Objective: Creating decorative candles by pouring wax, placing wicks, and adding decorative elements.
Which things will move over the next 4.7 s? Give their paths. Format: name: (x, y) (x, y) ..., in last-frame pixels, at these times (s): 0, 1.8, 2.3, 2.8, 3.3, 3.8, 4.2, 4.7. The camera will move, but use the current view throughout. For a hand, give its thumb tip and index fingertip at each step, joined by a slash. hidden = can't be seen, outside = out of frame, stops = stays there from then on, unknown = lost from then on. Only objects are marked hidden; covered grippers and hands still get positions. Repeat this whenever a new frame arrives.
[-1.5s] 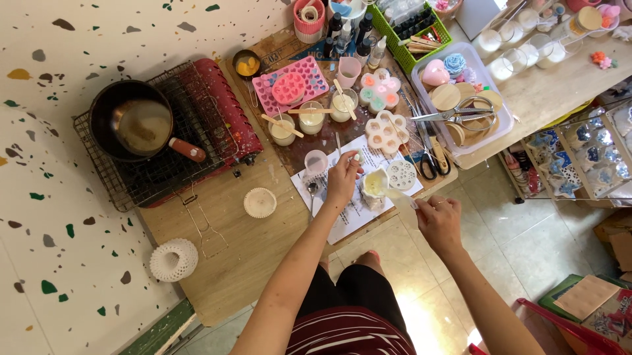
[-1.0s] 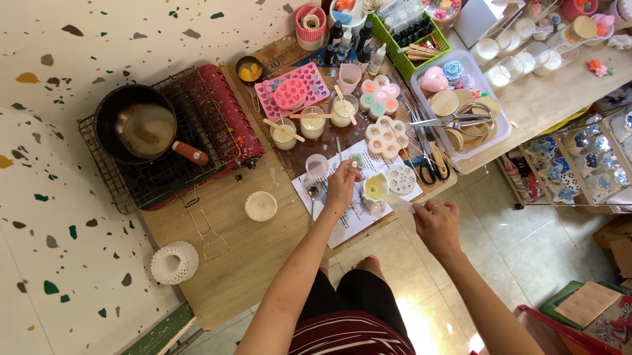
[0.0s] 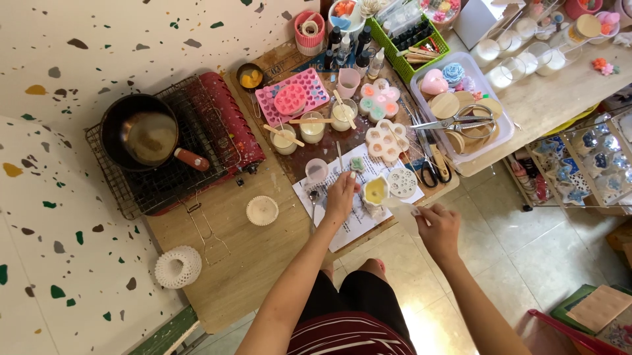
translucent plastic pouring jug: (402, 212) (325, 216) stops
flat wooden wick-holder stick: hidden (432, 42) (406, 35) (396, 110) (384, 197) (381, 198) (379, 195) (380, 193)
right hand: (417, 215)/(418, 209) (428, 56)/(425, 51) (407, 48)/(411, 43) (460, 84)/(461, 91) (404, 195)/(399, 191) stops

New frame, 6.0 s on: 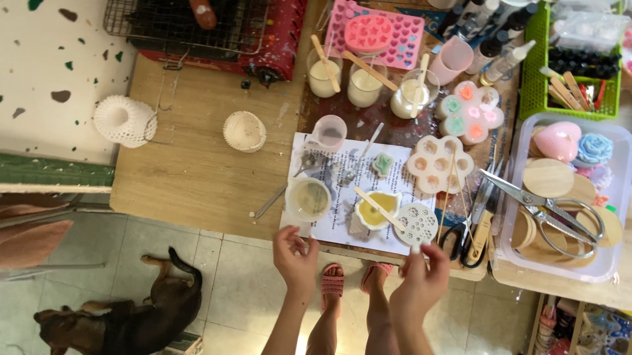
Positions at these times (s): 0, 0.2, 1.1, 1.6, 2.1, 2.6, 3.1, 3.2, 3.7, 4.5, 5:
translucent plastic pouring jug: (308, 199) (308, 199) (397, 267) (398, 275) (396, 277) (392, 274) (383, 272) (381, 274) (341, 285) (324, 270) (320, 248)
left hand: (311, 238)/(297, 227) (296, 234)/(287, 204) (366, 281)/(385, 259) (368, 293)/(386, 272) (366, 296)/(383, 276) (358, 289)/(377, 270) (355, 290)/(369, 260) (348, 292)/(363, 264) (304, 286)/(332, 264) (268, 278)/(292, 255) (211, 219)/(225, 218)
right hand: (411, 251)/(416, 247) (328, 242)/(347, 214) (409, 285)/(419, 282) (409, 283)/(421, 273) (405, 278)/(416, 271) (403, 289)/(415, 280) (396, 293)/(406, 287) (393, 292)/(404, 287) (362, 316)/(369, 302) (358, 304)/(360, 290) (324, 281)/(333, 274)

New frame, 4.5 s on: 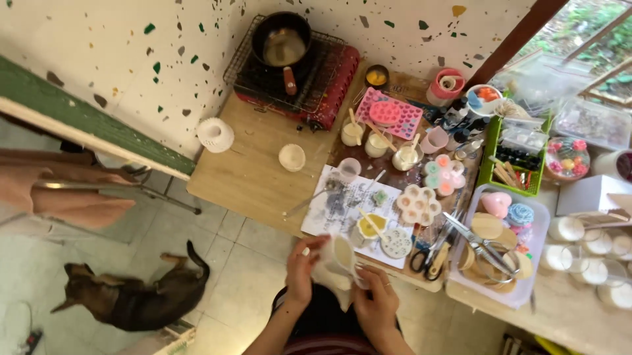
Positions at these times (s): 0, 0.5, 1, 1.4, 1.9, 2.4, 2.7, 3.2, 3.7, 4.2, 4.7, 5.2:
translucent plastic pouring jug: (339, 258) (337, 244) (333, 236) (345, 224) (341, 228) (375, 204) (373, 192) (376, 194) (381, 195) (309, 163) (299, 161) (298, 156)
left hand: (306, 248)/(322, 240) (264, 212)/(272, 214) (269, 207)/(277, 208) (266, 210)/(274, 212) (274, 213)/(281, 215) (266, 210)/(273, 211) (251, 208)/(259, 208) (251, 205)/(260, 207) (254, 207)/(262, 207) (245, 211)/(254, 211) (238, 212)/(247, 214) (281, 198)/(285, 201)
right hand: (359, 281)/(363, 269) (338, 265)/(346, 259) (332, 254)/(341, 253) (343, 239)/(353, 234) (349, 240)/(355, 237) (386, 208)/(391, 201) (383, 190)/(384, 185) (386, 190)/(390, 184) (390, 194)/(398, 192) (319, 166)/(323, 166) (303, 176)/(314, 164) (503, 235)/(509, 231)

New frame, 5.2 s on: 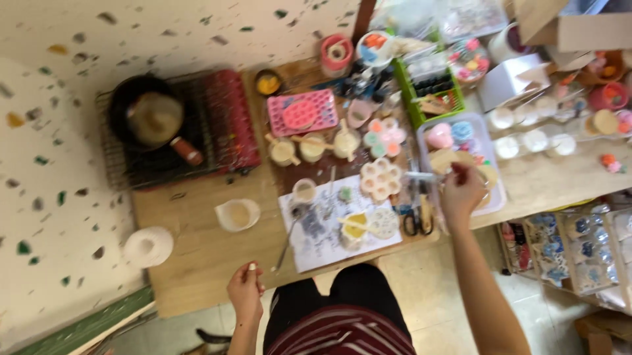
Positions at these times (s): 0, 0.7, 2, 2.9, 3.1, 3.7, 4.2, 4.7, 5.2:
small dark dye bottle with greenish label: hidden (446, 75) (479, 71) (481, 73) (480, 75) (463, 79) (449, 83) hidden hidden
left hand: (251, 266)/(256, 263) (324, 268)/(318, 264) (347, 276)/(341, 272) (352, 266)/(347, 263) (353, 263)/(347, 260) (351, 262)/(345, 259) (349, 267)/(341, 264) (346, 273)/(339, 268) (349, 267)/(343, 263)
right hand: (452, 171)/(454, 165) (438, 83)/(444, 77) (476, 79)/(486, 70) (474, 76)/(492, 64) (470, 77)/(488, 67) (466, 82)/(466, 75) (458, 80)/(463, 76) (434, 82)/(440, 77) (471, 61)/(466, 66)

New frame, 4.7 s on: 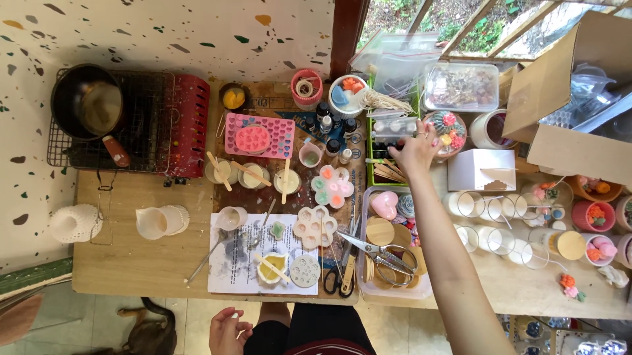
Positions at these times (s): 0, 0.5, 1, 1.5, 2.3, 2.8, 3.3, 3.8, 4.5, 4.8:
small dark blue dye bottle: hidden (413, 142) (381, 180) (294, 206) (158, 267) (178, 266) (189, 236) (209, 217) stops
small black bottle cap: hidden (426, 141) (393, 177) (304, 203) (172, 265) (184, 268) (224, 237) (240, 242) (230, 243) (229, 244)
left hand: (234, 319)/(232, 310) (236, 314)/(235, 307) (237, 287)/(243, 280) (173, 266)/(188, 264) (162, 270)/(167, 256) (173, 263)/(185, 256) (183, 238)/(194, 236) (217, 223)/(208, 219) stops
right hand: (391, 149)/(398, 145) (432, 139)/(428, 143) (401, 174)/(398, 172) (307, 205)/(314, 200) (173, 264)/(183, 269) (184, 271)/(190, 263) (225, 241)/(227, 233) (242, 245)/(245, 238) (233, 246)/(237, 239) (233, 248)/(236, 241)

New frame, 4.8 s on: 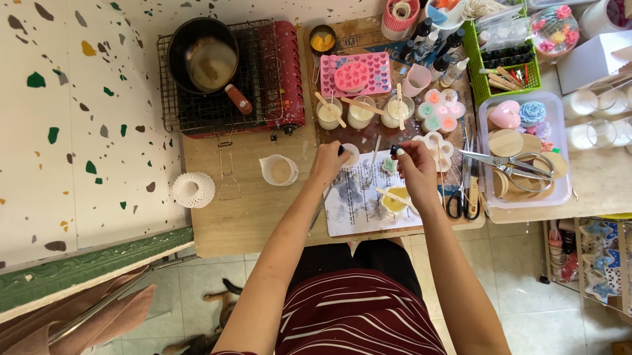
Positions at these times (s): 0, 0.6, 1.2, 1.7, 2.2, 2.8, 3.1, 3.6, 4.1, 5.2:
small dark blue dye bottle: (341, 150) (339, 148) (333, 149) (345, 145) (443, 118) (522, 50) hidden hidden hidden hidden
small black bottle cap: (394, 150) (394, 155) (351, 146) (357, 141) (456, 117) hidden hidden hidden hidden hidden
left hand: (350, 153)/(339, 153) (347, 149)/(339, 151) (325, 146)/(340, 150) (336, 142)/(339, 150) (427, 118)/(430, 126) (509, 76)/(540, 75) (498, 85)/(538, 77) (313, 193)/(337, 171) (309, 157)/(343, 142) outside
right hand: (400, 151)/(400, 146) (400, 157)/(401, 151) (356, 156)/(352, 140) (359, 133)/(364, 144) (467, 121)/(466, 112) (519, 48)/(522, 44) (510, 45)/(515, 30) (480, 92)/(476, 104) (542, 186)/(527, 193) outside

